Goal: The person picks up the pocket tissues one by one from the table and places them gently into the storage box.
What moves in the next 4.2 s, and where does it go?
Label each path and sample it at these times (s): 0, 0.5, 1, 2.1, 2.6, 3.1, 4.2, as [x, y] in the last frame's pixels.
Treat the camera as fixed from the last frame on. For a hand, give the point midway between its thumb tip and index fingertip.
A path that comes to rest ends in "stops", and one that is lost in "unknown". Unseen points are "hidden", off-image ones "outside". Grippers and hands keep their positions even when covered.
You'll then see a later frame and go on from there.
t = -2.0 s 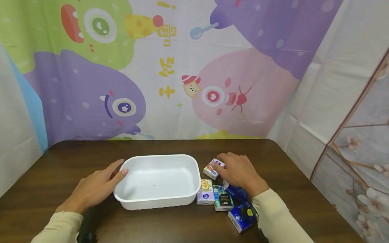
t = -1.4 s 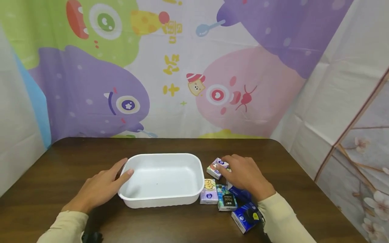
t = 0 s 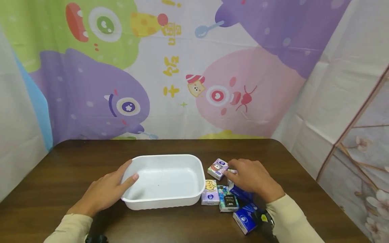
right hand: [223, 167] [225, 169] [226, 170] [227, 181] [228, 181] [227, 180] [224, 174]

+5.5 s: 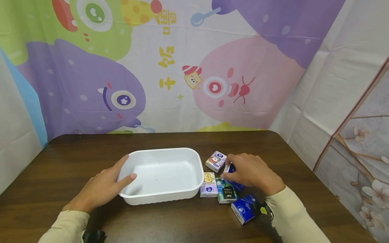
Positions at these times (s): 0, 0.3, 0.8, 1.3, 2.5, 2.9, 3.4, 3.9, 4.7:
dark blue tissue pack: [235, 179] [235, 180] [233, 177] [229, 174] [223, 171] [220, 171] [216, 170] [212, 168] [208, 164]
right hand: [221, 169] [221, 172] [220, 168] [218, 163] [216, 158] [214, 157] [211, 157] [207, 154] [206, 150]

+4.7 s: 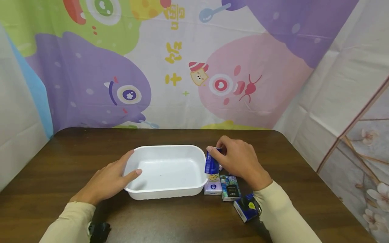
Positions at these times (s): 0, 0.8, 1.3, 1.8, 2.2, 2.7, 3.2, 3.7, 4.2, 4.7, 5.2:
dark blue tissue pack: [213, 162] [209, 159] [196, 170] [196, 175] [196, 176] [196, 175] [193, 171] stops
right hand: [211, 148] [206, 146] [194, 156] [191, 161] [190, 163] [193, 163] [195, 161] [195, 160] [198, 158] [208, 154] [217, 153]

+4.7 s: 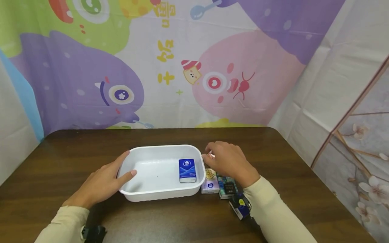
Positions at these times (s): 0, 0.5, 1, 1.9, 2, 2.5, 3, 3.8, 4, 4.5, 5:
lilac tissue pack with orange cartoon: [233, 168] [233, 168] [233, 168] [225, 164] [224, 164] [224, 164] [225, 165] [223, 165] stops
right hand: [203, 152] [212, 151] [218, 154] [223, 164] [223, 165] [223, 165] [222, 165] [222, 164] [221, 164] [220, 161] [219, 156]

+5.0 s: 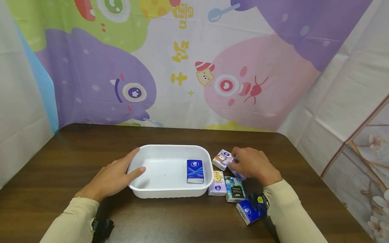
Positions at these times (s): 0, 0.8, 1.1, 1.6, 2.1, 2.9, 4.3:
lilac tissue pack with orange cartoon: [236, 169] [230, 162] [228, 159] [226, 158] [223, 156] [219, 154] [203, 160]
right hand: [227, 159] [225, 152] [225, 149] [224, 148] [223, 146] [218, 144] [204, 150]

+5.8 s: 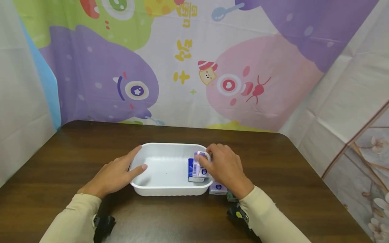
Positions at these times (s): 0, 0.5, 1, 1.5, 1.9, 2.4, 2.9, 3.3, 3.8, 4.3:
right hand: [200, 154] [202, 154] [212, 153] [219, 156] [220, 157] [221, 159] stops

